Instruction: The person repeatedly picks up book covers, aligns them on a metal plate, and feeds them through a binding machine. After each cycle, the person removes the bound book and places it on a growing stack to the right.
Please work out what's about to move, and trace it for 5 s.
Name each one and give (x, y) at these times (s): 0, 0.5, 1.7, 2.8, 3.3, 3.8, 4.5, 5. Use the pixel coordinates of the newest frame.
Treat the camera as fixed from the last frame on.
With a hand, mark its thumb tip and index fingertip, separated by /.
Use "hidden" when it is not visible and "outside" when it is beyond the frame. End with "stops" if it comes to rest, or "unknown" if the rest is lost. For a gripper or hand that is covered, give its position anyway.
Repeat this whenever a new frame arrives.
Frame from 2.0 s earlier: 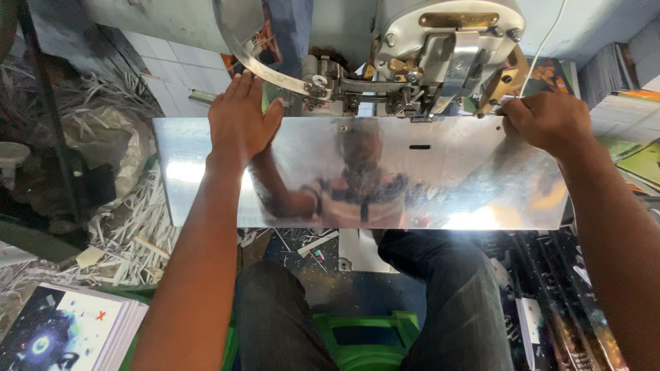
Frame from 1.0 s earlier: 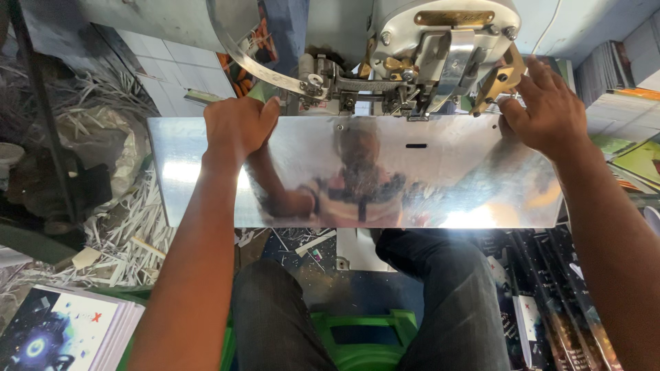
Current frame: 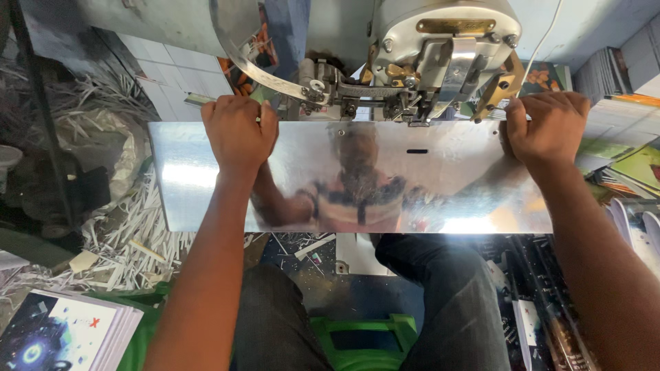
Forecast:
blue and white notebook with face cover: (52, 338) (52, 338) (52, 338) (52, 338) (52, 338) outside outside outside
left hand: (268, 104)/(260, 116) (262, 111)/(249, 95) (250, 134)/(243, 115) (150, 288)/(112, 269) (161, 320)/(121, 313) (108, 355)/(112, 370) (104, 362)/outside (42, 369)/outside
right hand: (518, 105)/(518, 115) (528, 113)/(522, 116) (318, 164)/(300, 136) (271, 159)/(257, 131) (271, 160)/(260, 134) (271, 159)/(261, 132) stops

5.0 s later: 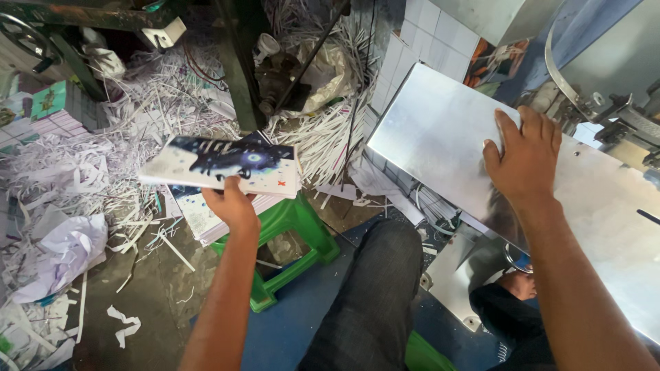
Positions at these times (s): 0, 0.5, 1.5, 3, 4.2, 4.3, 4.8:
blue and white notebook with face cover: (222, 166) (276, 116) (381, 113) (419, 109) (396, 73) (399, 77) (441, 121)
left hand: (236, 178)/(218, 172) (254, 133)/(243, 118) (343, 93)/(353, 73) (340, 134)/(344, 114) (313, 73)/(316, 60) (315, 63)/(320, 58) (374, 37)/(374, 42)
right hand: (487, 145)/(499, 118) (492, 145)/(506, 118) (435, 148)/(434, 128) (473, 147)/(470, 135) (446, 160)/(445, 140) (450, 154)/(445, 138) (506, 135)/(498, 132)

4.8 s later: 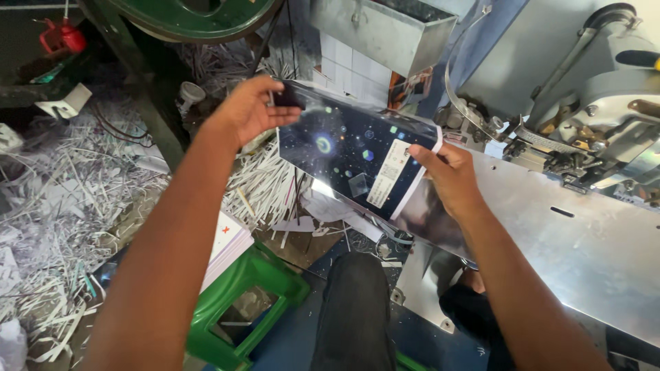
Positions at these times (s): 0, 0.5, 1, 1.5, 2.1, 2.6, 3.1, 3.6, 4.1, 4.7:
blue and white notebook with face cover: (356, 149) (377, 166) (393, 172) (421, 181) (454, 193) (477, 203) (491, 212) (491, 212) (494, 213) (497, 215)
left hand: (280, 83)/(284, 87) (329, 110)/(324, 108) (348, 120)/(337, 120) (374, 124)/(357, 123) (403, 136)/(386, 136) (426, 144)/(407, 146) (439, 149)/(421, 151) (442, 152)/(424, 154) (444, 156)/(444, 137) (447, 156)/(446, 138)
right hand: (417, 151)/(411, 148) (446, 152)/(441, 152) (470, 161)/(467, 167) (501, 171)/(498, 176) (539, 183)/(536, 189) (568, 194)/(565, 195) (582, 201)/(608, 210) (583, 218)/(602, 199) (587, 222)/(602, 199) (594, 222)/(606, 198)

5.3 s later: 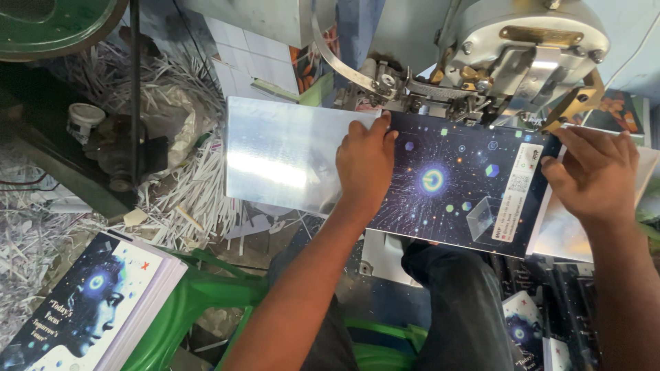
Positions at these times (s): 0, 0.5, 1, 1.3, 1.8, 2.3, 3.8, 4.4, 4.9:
blue and white notebook with face cover: (460, 182) (471, 187) (476, 186) (483, 186) (518, 194) (544, 196) (545, 198) (577, 202) (631, 206)
left hand: (395, 134)/(386, 114) (406, 137)/(399, 118) (408, 137)/(401, 118) (407, 148)/(409, 119) (440, 154)/(443, 124) (464, 155)/(467, 129) (467, 171)/(467, 134) (506, 198)/(502, 162) (567, 229)/(559, 190)
right hand: (549, 163)/(565, 142) (561, 165)/(574, 143) (568, 164)/(577, 138) (573, 166)/(584, 140) (505, 155)/(520, 125) (522, 154)/(533, 129) (541, 178)/(549, 136) (576, 177)/(583, 122) (650, 184)/outside

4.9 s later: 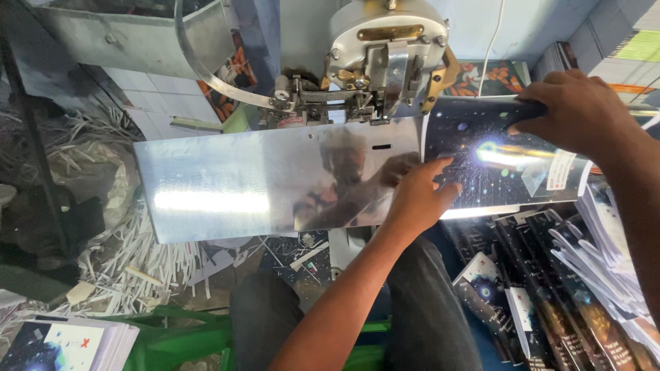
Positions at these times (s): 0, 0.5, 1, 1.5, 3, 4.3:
blue and white notebook with face cover: (510, 155) (582, 109) (593, 125) (541, 133) outside outside
left hand: (459, 188)/(449, 156) (526, 188)/(513, 143) (536, 173)/(514, 147) (479, 145)/(486, 150) (531, 169)/(534, 166) (537, 179)/(539, 180)
right hand: (517, 133)/(527, 106) (620, 110)/(639, 92) (576, 138)/(575, 120) (488, 193)/(497, 149) outside outside

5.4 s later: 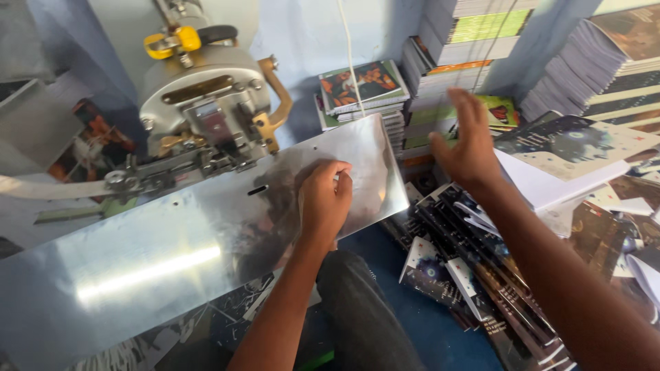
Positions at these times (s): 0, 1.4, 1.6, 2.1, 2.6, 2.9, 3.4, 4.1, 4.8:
left hand: (346, 174)/(348, 167) (184, 250)/(164, 235) (161, 261)/(136, 244) (118, 281)/(115, 253) (80, 321)/(60, 304) outside outside outside outside
right hand: (435, 135)/(452, 89) (232, 225)/(217, 214) (214, 229)/(196, 218) (151, 238)/(114, 228) (106, 259)/(76, 215) (109, 259)/(80, 217) (106, 265)/(74, 222) stops

